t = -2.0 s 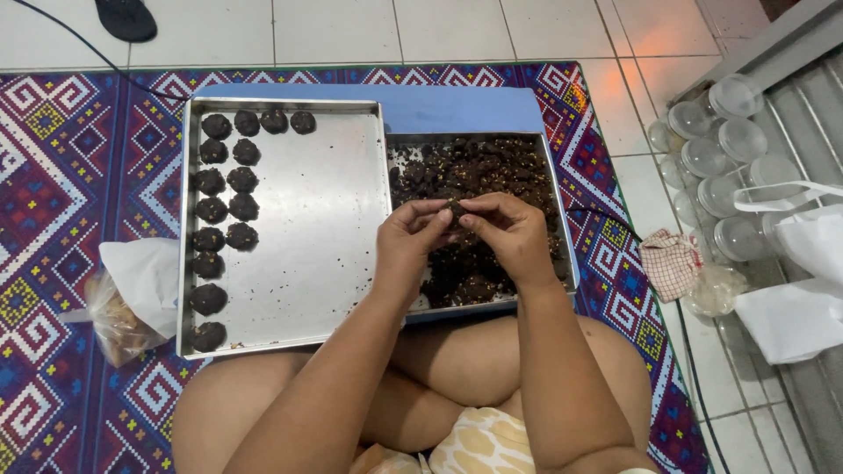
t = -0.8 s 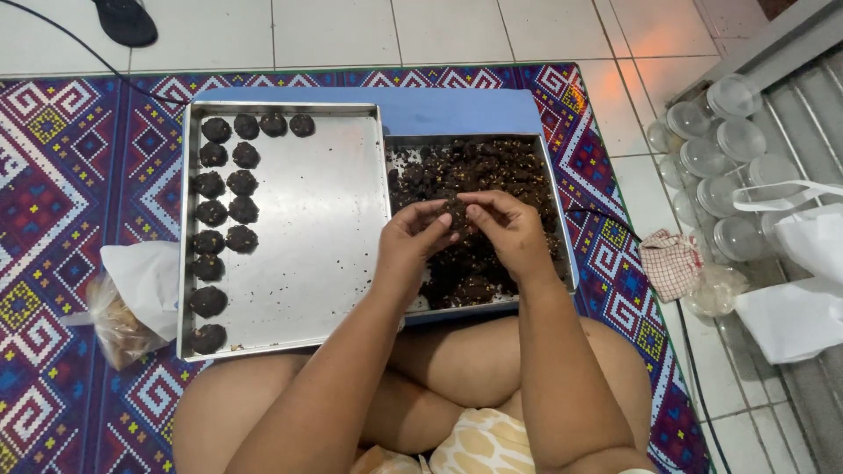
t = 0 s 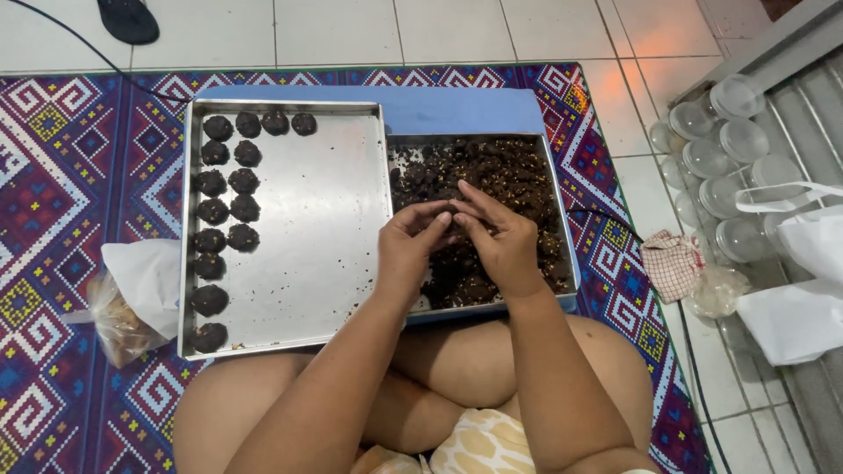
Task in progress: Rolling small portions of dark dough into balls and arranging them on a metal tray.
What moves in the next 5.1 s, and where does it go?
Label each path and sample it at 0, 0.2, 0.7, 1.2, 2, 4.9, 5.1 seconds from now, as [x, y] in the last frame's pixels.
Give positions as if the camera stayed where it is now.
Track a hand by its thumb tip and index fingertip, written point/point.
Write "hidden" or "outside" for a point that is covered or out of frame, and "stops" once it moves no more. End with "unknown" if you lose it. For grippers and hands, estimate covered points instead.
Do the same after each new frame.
dark dough ball: [453, 219] [452, 217] [451, 216] [448, 214] [407, 205] [329, 127] [329, 127]
left hand: [447, 215]/[444, 204] [446, 214]/[442, 203] [443, 218]/[443, 209] [445, 217]/[441, 209] [419, 199]/[412, 191] unknown
right hand: [459, 216]/[461, 184] [460, 211]/[461, 179] [453, 211]/[460, 182] [451, 218]/[452, 201] [481, 201]/[477, 189] [481, 206]/[474, 192] [494, 202]/[488, 185]

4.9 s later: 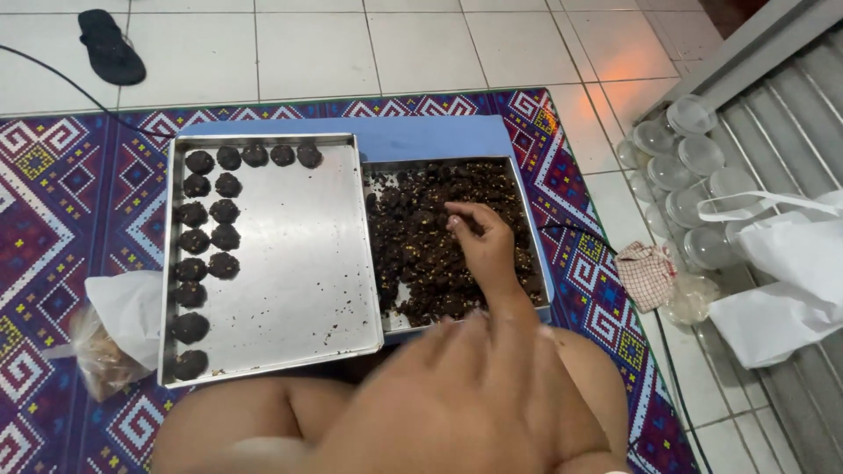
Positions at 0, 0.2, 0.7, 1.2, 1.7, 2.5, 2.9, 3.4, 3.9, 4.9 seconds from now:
dark dough ball: hidden hidden hidden hidden hidden hidden [401, 259] [421, 234] stops
right hand: [456, 222]/[449, 209] [469, 217]/[462, 201] [428, 237]/[411, 223] [409, 269]/[386, 229] [388, 279]/[380, 244] [400, 296]/[388, 266] [416, 273]/[394, 257] [423, 239]/[414, 214] [417, 252]/[409, 219] [424, 232]/[420, 221]

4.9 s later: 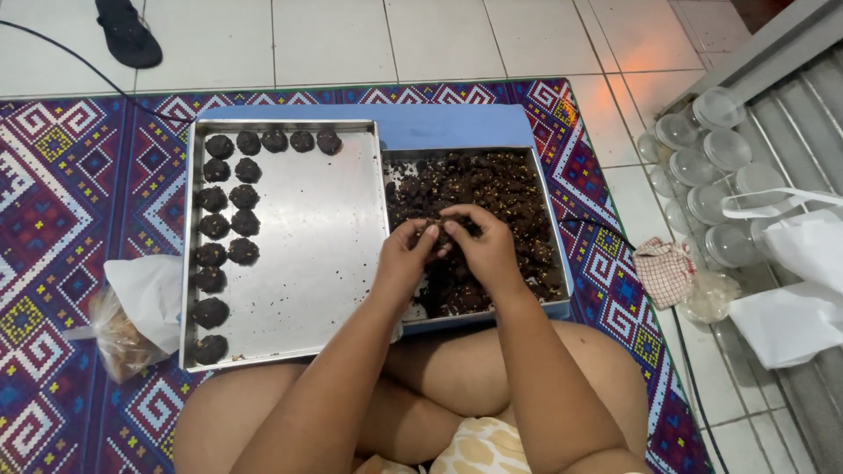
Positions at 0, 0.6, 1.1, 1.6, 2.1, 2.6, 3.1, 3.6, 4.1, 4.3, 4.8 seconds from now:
right hand: [445, 227]/[441, 215] [453, 233]/[447, 219] [468, 220]/[461, 210] [445, 247]/[438, 208] [444, 239]/[433, 217] [446, 232]/[433, 221] [447, 232]/[450, 201] [440, 239]/[438, 216] [446, 229]/[440, 222] [456, 221]/[448, 217] [442, 233]/[439, 222]

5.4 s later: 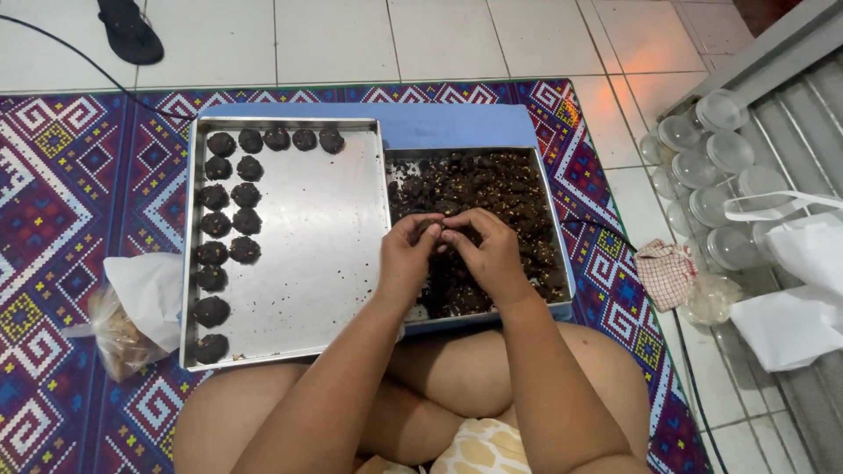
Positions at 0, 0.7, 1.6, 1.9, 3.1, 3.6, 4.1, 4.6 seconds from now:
right hand: [444, 233]/[445, 225] [439, 235]/[439, 211] [450, 230]/[448, 213] [448, 234]/[446, 214] [451, 235]/[447, 214] [451, 233]/[448, 223] [448, 229]/[447, 207] [449, 236]/[450, 217]

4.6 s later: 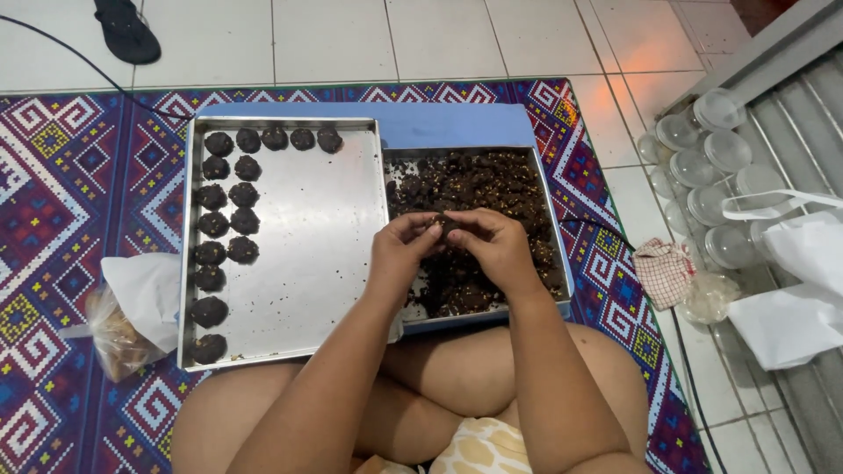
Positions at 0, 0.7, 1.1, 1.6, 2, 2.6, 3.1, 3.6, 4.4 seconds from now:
right hand: [448, 234]/[448, 216] [450, 230]/[448, 220] [458, 217]/[454, 214] [455, 219]/[450, 210] [449, 228]/[446, 219] stops

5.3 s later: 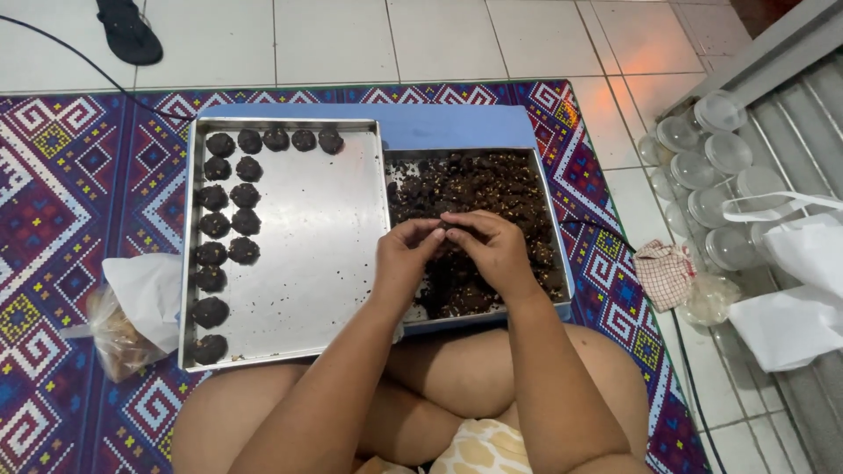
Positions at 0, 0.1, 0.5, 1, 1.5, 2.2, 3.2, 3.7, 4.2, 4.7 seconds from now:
right hand: [447, 231]/[444, 219] [446, 232]/[445, 218] [449, 225]/[449, 207] [444, 240]/[444, 213] [449, 240]/[446, 225] [458, 224]/[458, 203] [466, 223]/[462, 204] [454, 228]/[450, 218] [453, 230]/[452, 225] [451, 234]/[450, 213]

